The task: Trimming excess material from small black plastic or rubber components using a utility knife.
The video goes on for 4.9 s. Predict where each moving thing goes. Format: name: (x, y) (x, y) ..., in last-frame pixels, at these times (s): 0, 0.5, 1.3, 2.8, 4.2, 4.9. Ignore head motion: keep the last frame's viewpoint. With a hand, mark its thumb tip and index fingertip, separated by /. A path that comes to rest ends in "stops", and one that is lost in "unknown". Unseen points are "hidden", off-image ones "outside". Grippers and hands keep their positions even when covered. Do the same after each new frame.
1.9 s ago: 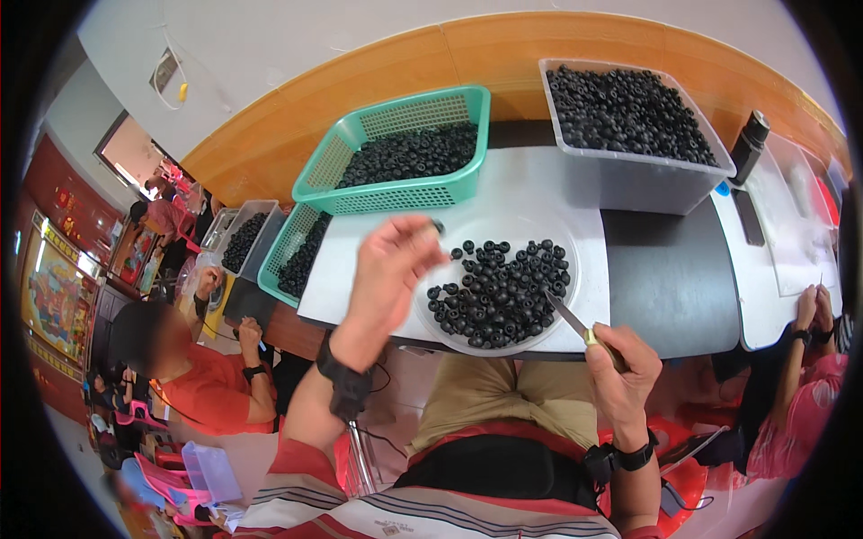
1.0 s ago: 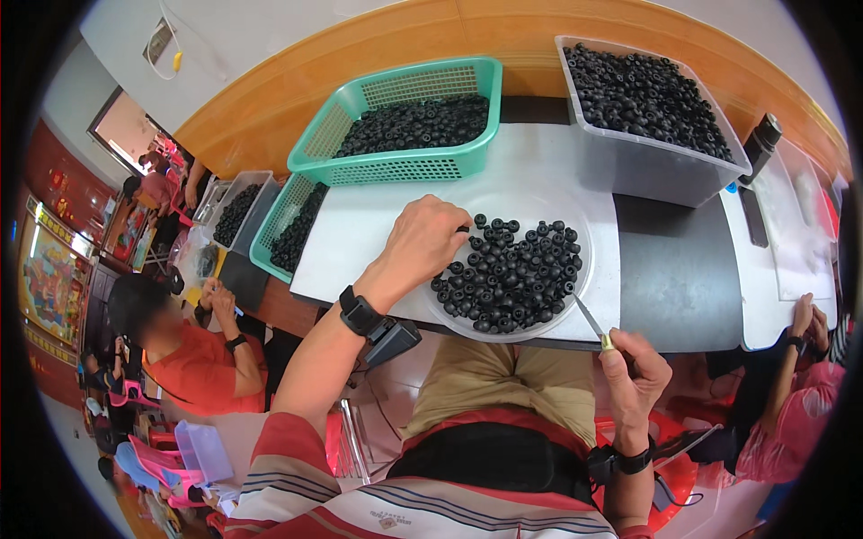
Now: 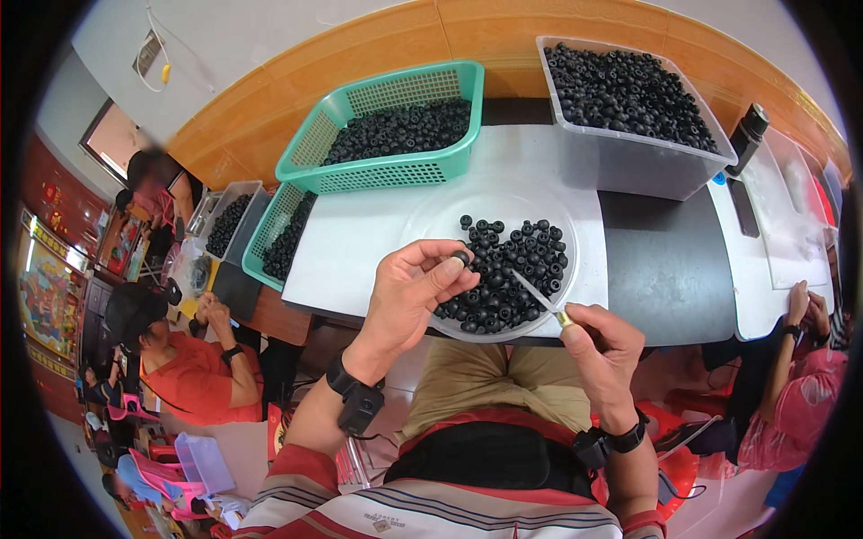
small knife with yellow-green handle: (561, 317) (529, 318) (556, 309) (584, 326) (587, 318) (516, 291)
small black round part: (460, 257) (486, 284) (490, 305) hidden hidden hidden
small black round part: (465, 221) (465, 221) (465, 221) (465, 221) (481, 234) (495, 265)
left hand: (454, 263)/(461, 244) (469, 284)/(485, 270) (471, 303)/(483, 293) (381, 132)/(371, 119) (471, 232)/(478, 224) (475, 269)/(488, 254)
right hand: (565, 330)/(568, 310) (531, 335)/(537, 308) (565, 318)/(570, 296) (584, 342)/(590, 323) (589, 329)/(591, 313) (519, 306)/(524, 280)

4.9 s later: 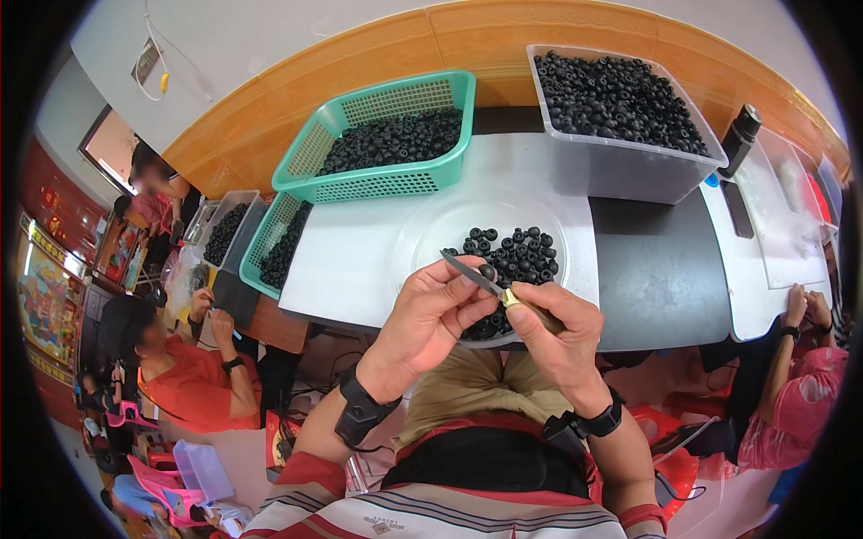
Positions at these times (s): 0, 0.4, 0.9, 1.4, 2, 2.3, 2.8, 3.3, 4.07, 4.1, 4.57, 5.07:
small knife with yellow-green handle: (507, 296) (508, 304) (522, 311) (570, 287) (546, 315) (562, 309) (585, 325) (590, 332) (583, 335) (583, 334) (587, 332) (551, 321)
small black round part: (487, 272) (486, 280) (492, 287) (496, 320) (492, 306) (485, 290) hidden hidden hidden hidden hidden hidden
left hand: (466, 276)/(479, 261) (463, 286)/(478, 269) (473, 290)/(485, 276) (476, 332)/(486, 311) (471, 306)/(484, 295) (469, 289)/(476, 278) (369, 148)/(365, 140) (448, 258)/(452, 243) (462, 259)/(460, 248) (463, 258)/(460, 247) (458, 252)/(461, 242) (447, 259)/(457, 247)
right hand: (510, 311)/(515, 286) (511, 322)/(520, 295) (524, 328)/(533, 302) (566, 302)/(572, 284) (548, 332)/(555, 309) (565, 324)/(570, 304) (586, 336)/(591, 319) (590, 346)/(594, 329) (583, 346)/(587, 329) (583, 346)/(587, 330) (588, 344)/(590, 327) (554, 335)/(558, 314)

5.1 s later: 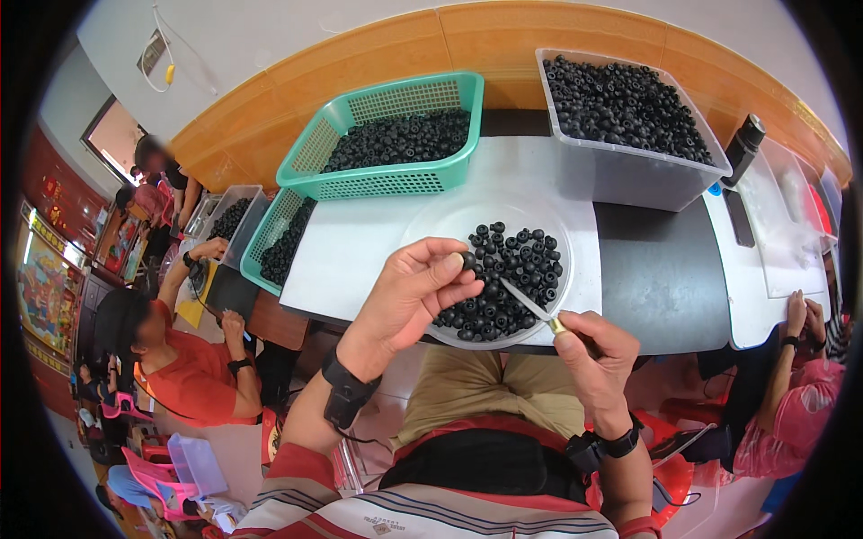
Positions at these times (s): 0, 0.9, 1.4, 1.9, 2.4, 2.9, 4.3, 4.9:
small knife with yellow-green handle: (554, 323) (524, 321) (530, 328) (548, 311) (582, 327) (602, 337) (590, 337) (543, 320)
small black round part: (467, 260) (477, 287) (479, 293) (483, 306) (422, 201) hidden hidden hidden
small black round part: hidden hidden hidden hidden hidden hidden (491, 244) (500, 285)
left hand: (452, 259)/(463, 248) (459, 292)/(472, 279) (457, 299)/(471, 284) (465, 307)/(476, 290) (412, 203)/(409, 192) (418, 236)/(416, 221) (482, 255)/(486, 240) (489, 284)/(498, 277)
right hand: (557, 338)/(561, 317) (527, 334)/(535, 314) (530, 344)/(540, 319) (544, 330)/(555, 308) (582, 341)/(588, 324) (600, 348)/(604, 333) (591, 349)/(596, 333) (544, 335)/(550, 313)

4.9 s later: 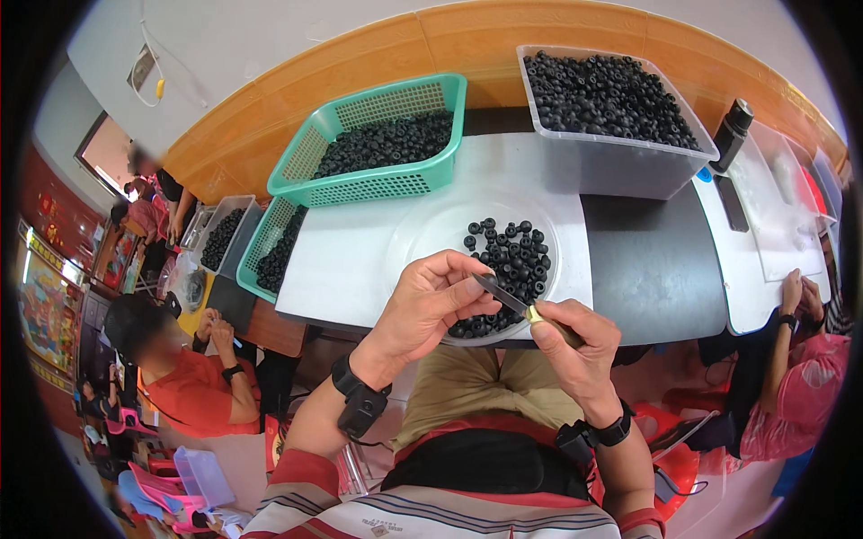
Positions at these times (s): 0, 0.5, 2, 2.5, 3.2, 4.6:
small knife with yellow-green handle: (531, 314) (569, 295) (585, 322) (584, 332) (588, 335) (545, 319)
small black round part: (487, 282) (480, 317) hidden hidden hidden hidden
small black round part: hidden hidden hidden hidden (473, 245) (459, 257)
left hand: (475, 280)/(485, 274) (467, 306)/(472, 292) (361, 167)/(353, 156) (472, 230)/(474, 216) (472, 251)/(472, 244) (445, 251)/(461, 245)
right hand: (533, 329)/(538, 307) (560, 314)/(567, 295) (585, 333)/(590, 318) (585, 343)/(590, 326) (589, 346)/(591, 330) (547, 334)/(551, 316)

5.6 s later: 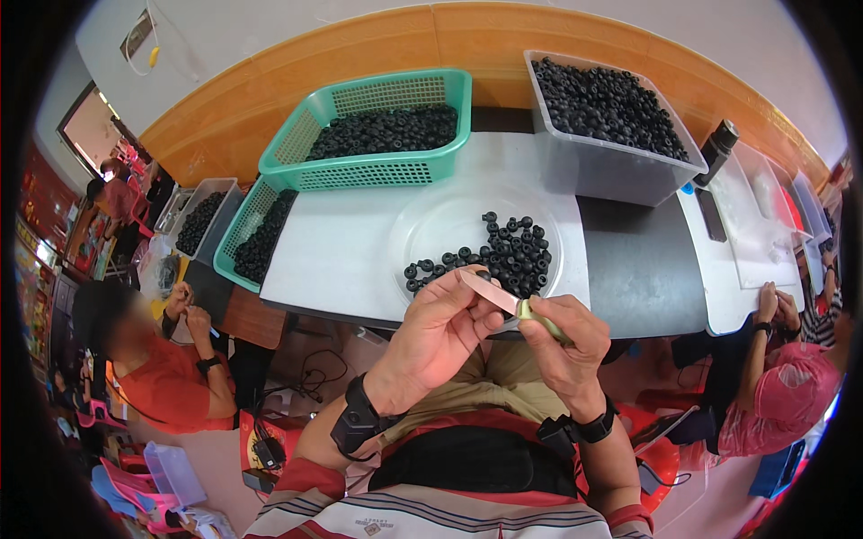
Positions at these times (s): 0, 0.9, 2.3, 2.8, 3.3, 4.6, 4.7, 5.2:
small knife with yellow-green handle: (522, 309) (524, 315) (574, 271) (579, 266) (581, 273) (586, 275) stops
clear round plastic plate of black parts: (476, 256) (476, 256) (476, 256) (476, 256) (478, 258) (478, 238) (479, 236) (481, 229)
left hand: (463, 278)/(486, 271) (458, 286)/(478, 275) (361, 121)/(356, 119) (413, 239)/(407, 227) (437, 336)/(419, 277) (441, 305)/(425, 250) (443, 301)/(425, 253) (443, 281)/(415, 250)
right hand: (521, 323)/(533, 300) (524, 332)/(535, 309) (575, 281)/(582, 267) (579, 276)/(584, 264) (580, 284)/(585, 270) (585, 287)/(590, 274) (586, 285)/(590, 273) (592, 283)/(595, 269)

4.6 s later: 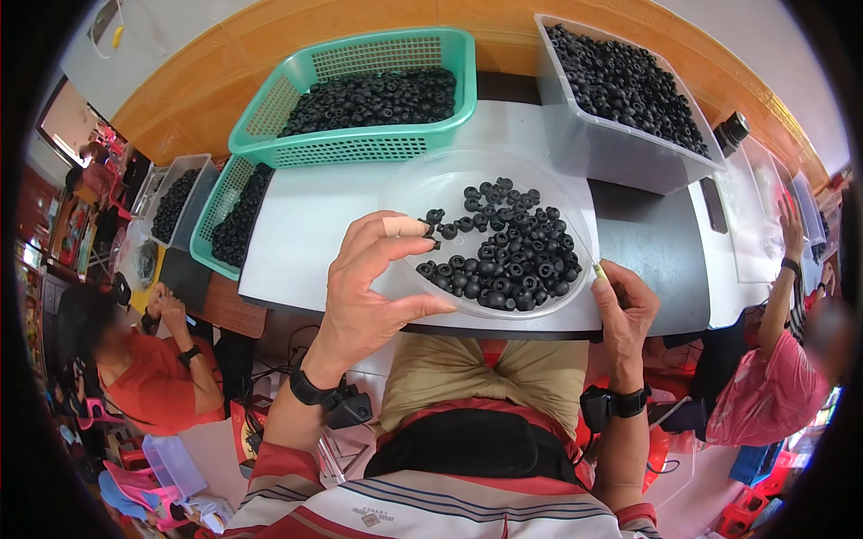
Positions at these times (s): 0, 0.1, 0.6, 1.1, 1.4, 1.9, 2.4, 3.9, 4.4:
small knife with yellow-green handle: (597, 269) (599, 269) (604, 267) (602, 270) (600, 270) (596, 266) (593, 264) (545, 311) (550, 327)
clear round plastic plate of black parts: (488, 233) (489, 231) (492, 223) (489, 233) (485, 255) (491, 243) stops
left hand: (444, 308)/(426, 248) (446, 304)/(426, 251) (447, 283)/(414, 248) (441, 301)/(413, 269) (437, 338)/(425, 295) (486, 322)/(478, 294) (497, 305)/(487, 283) (509, 306)/(521, 286) (493, 310)/(502, 282)
right hand: (596, 283)/(600, 268) (597, 282)/(601, 267) (604, 281)/(606, 264) (601, 284)/(604, 266) (598, 283)/(603, 267) (597, 281)/(600, 263) (594, 277)/(595, 261) (542, 333)/(554, 301) (546, 345)/(568, 316)

